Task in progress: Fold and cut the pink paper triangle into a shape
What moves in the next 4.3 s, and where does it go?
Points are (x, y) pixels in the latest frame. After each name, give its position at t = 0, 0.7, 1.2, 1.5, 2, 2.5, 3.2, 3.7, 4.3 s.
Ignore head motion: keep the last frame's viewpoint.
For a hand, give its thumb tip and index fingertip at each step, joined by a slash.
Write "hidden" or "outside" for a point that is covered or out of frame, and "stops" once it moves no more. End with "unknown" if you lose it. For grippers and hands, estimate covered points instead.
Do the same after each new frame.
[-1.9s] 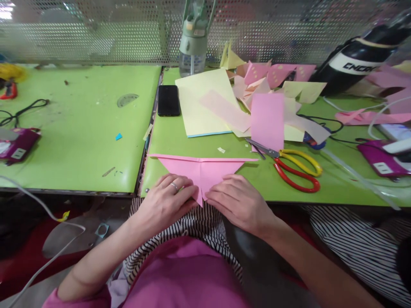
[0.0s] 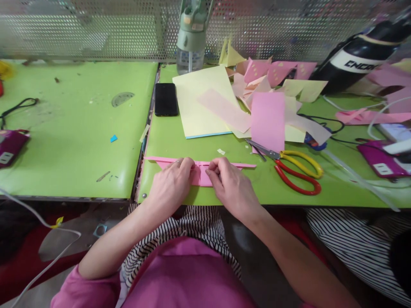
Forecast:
left hand: (193, 168)/(188, 170) (191, 167)/(189, 169) (192, 170)/(189, 172) (193, 167)/(191, 167) (192, 181)/(197, 176) (187, 198)/(197, 187) (191, 178)/(194, 172) (190, 173)/(197, 163) (188, 184)/(198, 173)

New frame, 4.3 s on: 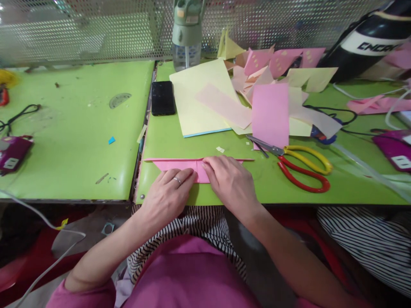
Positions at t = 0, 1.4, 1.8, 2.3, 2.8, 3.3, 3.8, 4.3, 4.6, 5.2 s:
left hand: (186, 184)/(196, 172) (207, 217)/(201, 179) (202, 217)/(198, 180) (204, 218)/(198, 181) (209, 228)/(199, 182) (210, 228)/(200, 181) (211, 227)/(201, 181) (210, 223)/(201, 181) (211, 225)/(200, 180) (162, 202)/(173, 188)
right hand: (205, 165)/(206, 164) (207, 197)/(201, 183) (209, 195)/(202, 182) (204, 196)/(200, 179) (203, 196)/(201, 180) (204, 197)/(201, 180) (215, 200)/(209, 179) (214, 203)/(216, 180) (216, 208)/(217, 178) (193, 207)/(196, 181)

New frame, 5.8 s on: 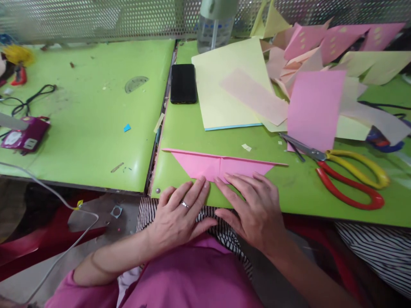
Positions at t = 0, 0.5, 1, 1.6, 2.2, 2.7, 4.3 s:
folded pink paper triangle: (220, 169) (220, 168) (221, 169) (221, 171) (222, 171) (221, 172) (222, 108)
left hand: (211, 218)/(209, 185) (221, 220)/(211, 180) (195, 199)/(188, 166) (232, 226)/(226, 185) (235, 228)/(229, 185) (172, 154)/(171, 136) (218, 125)/(236, 132)
right hand: (214, 207)/(216, 178) (212, 205)/(215, 178) (213, 201)/(216, 179) (243, 204)/(246, 183) (280, 207)/(283, 187) (249, 178)/(251, 164) unknown

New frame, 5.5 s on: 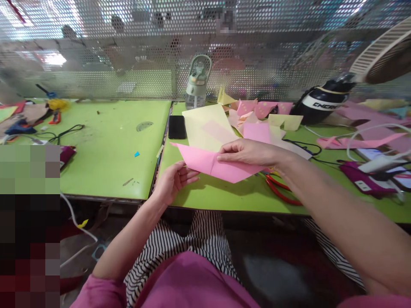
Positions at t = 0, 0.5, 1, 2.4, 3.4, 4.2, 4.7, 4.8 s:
folded pink paper triangle: (214, 163) (201, 153) (196, 173) (196, 180) (197, 181) stops
left hand: (185, 162)/(192, 163) (190, 164)/(194, 152) (188, 175)/(192, 175) (187, 204)/(195, 195) (202, 208)/(201, 188) (198, 176)/(199, 176) (201, 179)/(196, 177) (201, 179)/(198, 177)
right hand: (214, 159)/(222, 164) (212, 152)/(208, 159) (230, 185)/(222, 182) (208, 190)/(209, 186) (210, 189)/(204, 186) (208, 176)/(202, 170) (208, 177)/(202, 173) (208, 177)/(202, 175)

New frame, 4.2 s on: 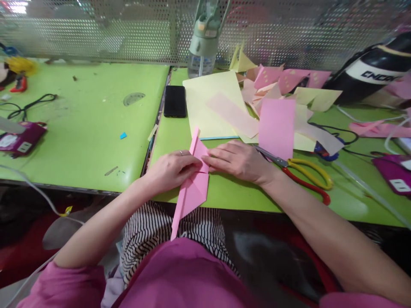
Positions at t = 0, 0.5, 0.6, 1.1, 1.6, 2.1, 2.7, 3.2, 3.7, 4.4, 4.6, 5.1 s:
left hand: (199, 167)/(200, 166) (203, 170)/(196, 167) (203, 171)/(198, 167) (199, 181)/(201, 171) (198, 179)/(202, 171) (197, 179)/(200, 172) (196, 182)/(206, 169) (197, 181)/(207, 169) (197, 181)/(204, 170) (198, 179)/(205, 167) (203, 194)/(204, 173) (177, 196)/(186, 190)
right hand: (212, 166)/(204, 158) (212, 167)/(205, 163) (211, 167)/(205, 165) (211, 171)/(207, 168) (209, 168)/(209, 168) (208, 166)/(211, 168) (213, 163)/(213, 165) (212, 164)/(212, 163) (206, 166)/(210, 165) (206, 180)/(212, 177) (206, 181)/(211, 181) (208, 179)/(211, 181)

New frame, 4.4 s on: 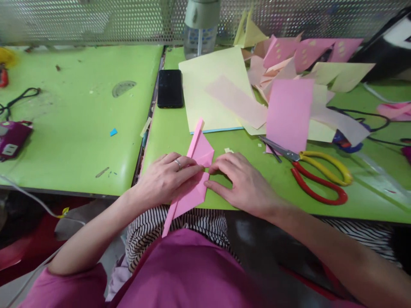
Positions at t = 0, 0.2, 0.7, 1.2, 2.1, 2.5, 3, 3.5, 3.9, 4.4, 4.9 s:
left hand: (196, 178)/(204, 165) (201, 196)/(203, 172) (172, 200)/(183, 192) (192, 184)/(199, 172) (201, 165)/(203, 167) (202, 163)/(202, 166) (200, 157)/(202, 159) (200, 164)/(203, 160) (197, 159)/(203, 160) (196, 159)/(202, 160) (202, 164)/(203, 168)
right hand: (206, 179)/(212, 176) (205, 180)/(211, 180) (207, 179)/(211, 180) (207, 176)/(209, 179) (209, 175)/(209, 179) (207, 174)/(210, 179) (209, 172)/(208, 175) (209, 170)/(208, 172) (209, 171)/(207, 173) (205, 175)/(208, 178) (209, 174)/(212, 181)

